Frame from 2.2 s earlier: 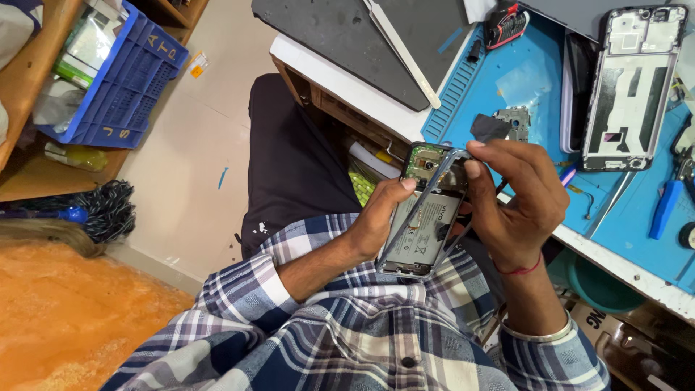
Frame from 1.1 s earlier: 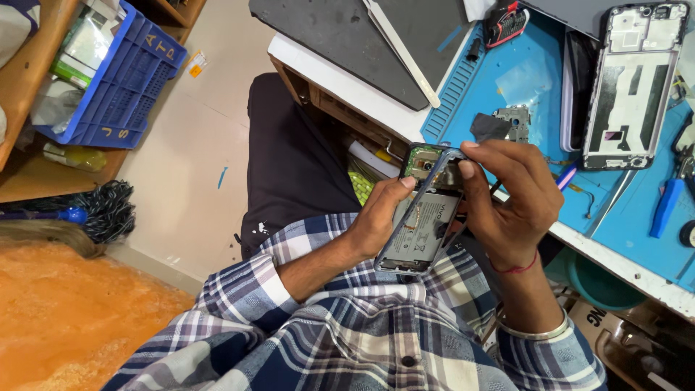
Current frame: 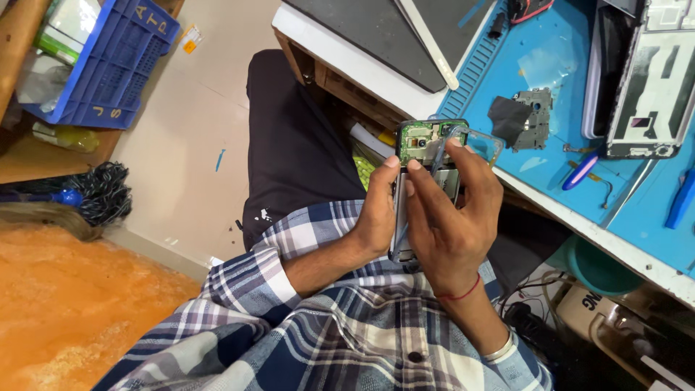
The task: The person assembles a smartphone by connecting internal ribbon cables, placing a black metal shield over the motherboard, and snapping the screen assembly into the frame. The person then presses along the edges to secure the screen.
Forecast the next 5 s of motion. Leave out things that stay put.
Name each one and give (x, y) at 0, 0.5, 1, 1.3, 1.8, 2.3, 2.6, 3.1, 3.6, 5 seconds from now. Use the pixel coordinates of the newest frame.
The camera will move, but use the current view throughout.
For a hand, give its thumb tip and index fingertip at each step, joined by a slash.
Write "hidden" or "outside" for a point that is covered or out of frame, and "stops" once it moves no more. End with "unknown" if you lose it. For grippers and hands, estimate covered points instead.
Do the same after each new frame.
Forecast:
opened smartphone with exposed motherboard and battery: (428, 190) (428, 187) (425, 186) (422, 179) (428, 176) (432, 170) (436, 177) (428, 187) (419, 187) (429, 177)
blue-grey hollow phone frame: (447, 199) (444, 195) (450, 190) (450, 185) (455, 185) (458, 187) (457, 189) (450, 196) (440, 191) (447, 189)
left hand: (393, 161)/(438, 159) (390, 159)/(435, 162) (393, 165)/(423, 185) (391, 166)/(412, 166) (401, 173)/(425, 182) (407, 176)/(441, 155) (410, 177)/(441, 183) (397, 166)/(417, 196) (389, 161)/(424, 174) (400, 174)/(438, 167)
right hand: (413, 185)/(416, 165) (414, 184)/(412, 166) (419, 173)/(425, 167) (415, 172)/(422, 163) (408, 177)/(417, 169) (418, 183)/(424, 171) (418, 185)/(420, 170) (423, 192)/(418, 171) (413, 181)/(406, 158) (410, 185)/(403, 157)

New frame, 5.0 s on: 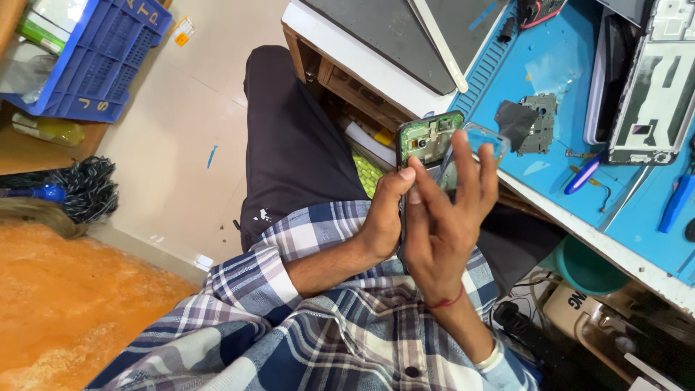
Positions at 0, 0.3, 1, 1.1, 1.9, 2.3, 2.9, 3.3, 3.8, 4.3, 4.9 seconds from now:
opened smartphone with exposed motherboard and battery: (432, 180) (423, 185) (421, 178) (418, 176) (428, 174) (431, 177) (430, 175) (429, 176) (430, 174) (429, 177) (434, 180)
blue-grey hollow phone frame: (454, 195) (449, 193) (451, 191) (452, 191) (463, 187) (452, 177) (448, 175) (448, 176) (445, 176) (442, 179) (448, 188)
left hand: (403, 177)/(440, 171) (403, 177)/(414, 184) (428, 175)/(427, 154) (430, 175)/(430, 151) (393, 151)/(449, 141) (391, 154)/(454, 149) (397, 155)/(451, 152) (395, 155)/(444, 152) (398, 148)/(438, 157) (397, 154)/(432, 152) (406, 162)/(436, 162)
right hand: (415, 190)/(410, 162) (425, 197)/(404, 159) (419, 188)/(510, 137) (417, 187)/(512, 136) (414, 213)/(555, 170) (406, 203)/(542, 159) (404, 203)/(535, 160) (402, 204)/(531, 163) (403, 203)/(531, 157) (403, 206)/(530, 161) (406, 212)/(540, 174)

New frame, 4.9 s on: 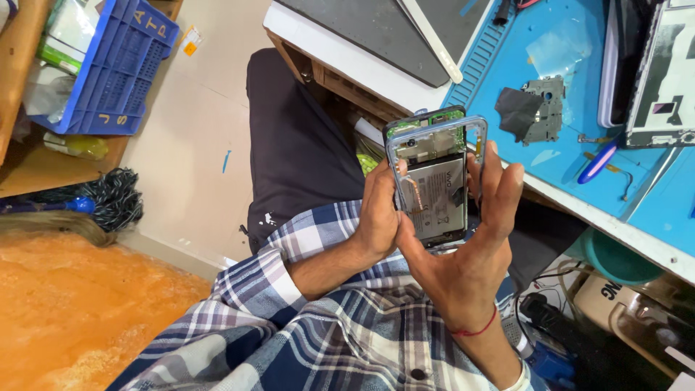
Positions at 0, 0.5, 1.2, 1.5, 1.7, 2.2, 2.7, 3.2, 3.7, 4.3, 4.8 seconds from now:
blue-grey hollow phone frame: (437, 188) (436, 189) (443, 190) (447, 189) (447, 187) (451, 189) (447, 187) (443, 186) (441, 185) (444, 185) (449, 183)
left hand: (400, 162)/(433, 160) (397, 166)/(429, 164) (393, 165)/(430, 157) (390, 163)/(427, 156) (388, 162)/(429, 150) (386, 163)/(434, 151) (386, 161)/(427, 152) (388, 160)/(429, 153) (385, 161)/(425, 158) (388, 161)/(417, 161) (393, 167)/(438, 156)
right hand: (400, 213)/(524, 170) (399, 214)/(524, 172) (397, 214)/(525, 180) (398, 211)/(527, 180) (397, 210)/(531, 182) (396, 211)/(530, 184) (396, 210)/(527, 182) (395, 209)/(524, 181) (394, 210)/(523, 180) (397, 210)/(525, 180) (397, 212)/(525, 174)

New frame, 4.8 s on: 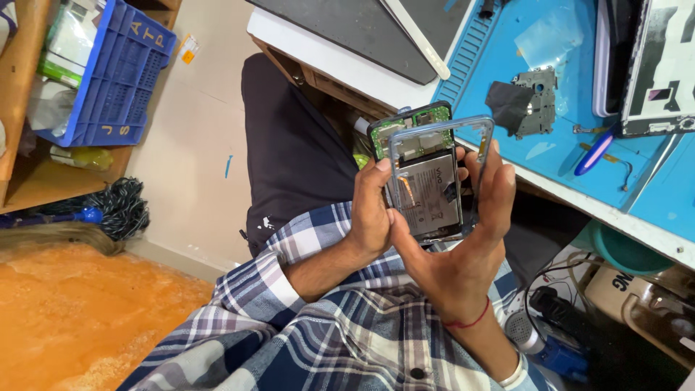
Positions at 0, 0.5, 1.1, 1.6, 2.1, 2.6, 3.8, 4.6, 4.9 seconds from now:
opened smartphone with exposed motherboard and battery: (422, 174) (422, 172) (419, 169) (418, 171) (418, 169) (435, 186) (448, 188) (448, 172) (387, 103)
blue-grey hollow phone frame: (439, 182) (442, 176) (437, 166) (439, 166) (439, 165) (453, 185) (462, 192) (452, 181) (392, 107)
left hand: (386, 166)/(432, 153) (383, 168)/(411, 163) (379, 167)/(407, 168) (376, 163)/(396, 169) (368, 152)/(424, 146) (381, 157)/(453, 151) (383, 158)/(422, 137) (400, 169)/(398, 148) (339, 96)/(318, 64)
right hand: (390, 213)/(512, 170) (402, 193)/(407, 166) (395, 188)/(391, 166) (396, 195)/(389, 171) (404, 221)/(406, 188) (446, 230)/(537, 163) (468, 232)/(581, 171) (460, 211)/(553, 163) (406, 137)/(445, 85)

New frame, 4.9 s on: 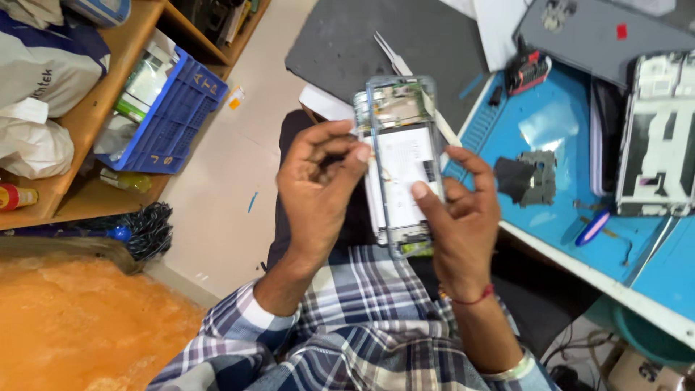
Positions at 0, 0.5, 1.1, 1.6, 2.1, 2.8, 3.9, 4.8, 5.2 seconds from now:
opened smartphone with exposed motherboard and battery: (402, 161) (352, 107) (363, 80) (352, 85) (358, 88) stops
blue-grey hollow phone frame: (406, 165) (346, 103) (354, 74) (343, 77) (345, 55) (352, 46) (334, 54) (338, 68) (342, 71)
left hand: (363, 152)/(348, 126) (312, 97)/(298, 78) (325, 80)/(310, 46) (321, 75)/(309, 47) (317, 74)/(308, 44) (317, 84)/(320, 63) (322, 76)/(316, 62) (322, 92)/(317, 73) (330, 93)/(321, 71)
right hand: (416, 190)/(452, 150) (368, 136)/(392, 91) (374, 117)/(403, 58) (339, 102)/(333, 70) (352, 87)/(346, 65) (355, 86)/(372, 47) (339, 72)/(332, 66) (338, 80)/(333, 77) (340, 79)/(341, 75)

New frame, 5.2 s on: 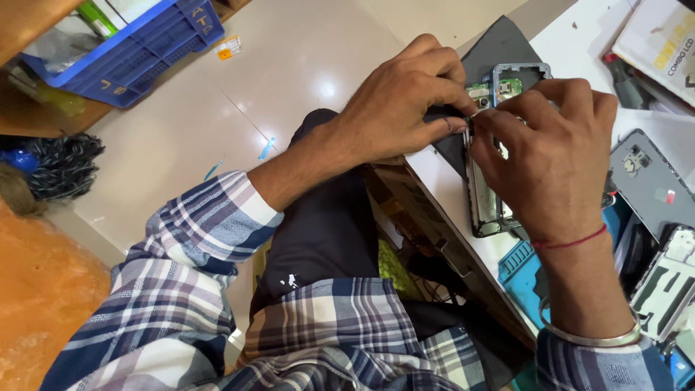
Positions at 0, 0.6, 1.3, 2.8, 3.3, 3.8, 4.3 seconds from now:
left hand: (464, 137)/(470, 114) (465, 128)/(472, 111) (463, 126)/(471, 112) (472, 127)/(476, 118) (489, 129)/(495, 117) (471, 139)/(481, 120) (471, 142)/(471, 122)
right hand: (484, 131)/(490, 128) (478, 126)/(492, 133) (491, 144)/(477, 124) (490, 141)/(510, 145) (483, 148)/(502, 141) (485, 152)/(495, 139) (492, 154)/(488, 132)

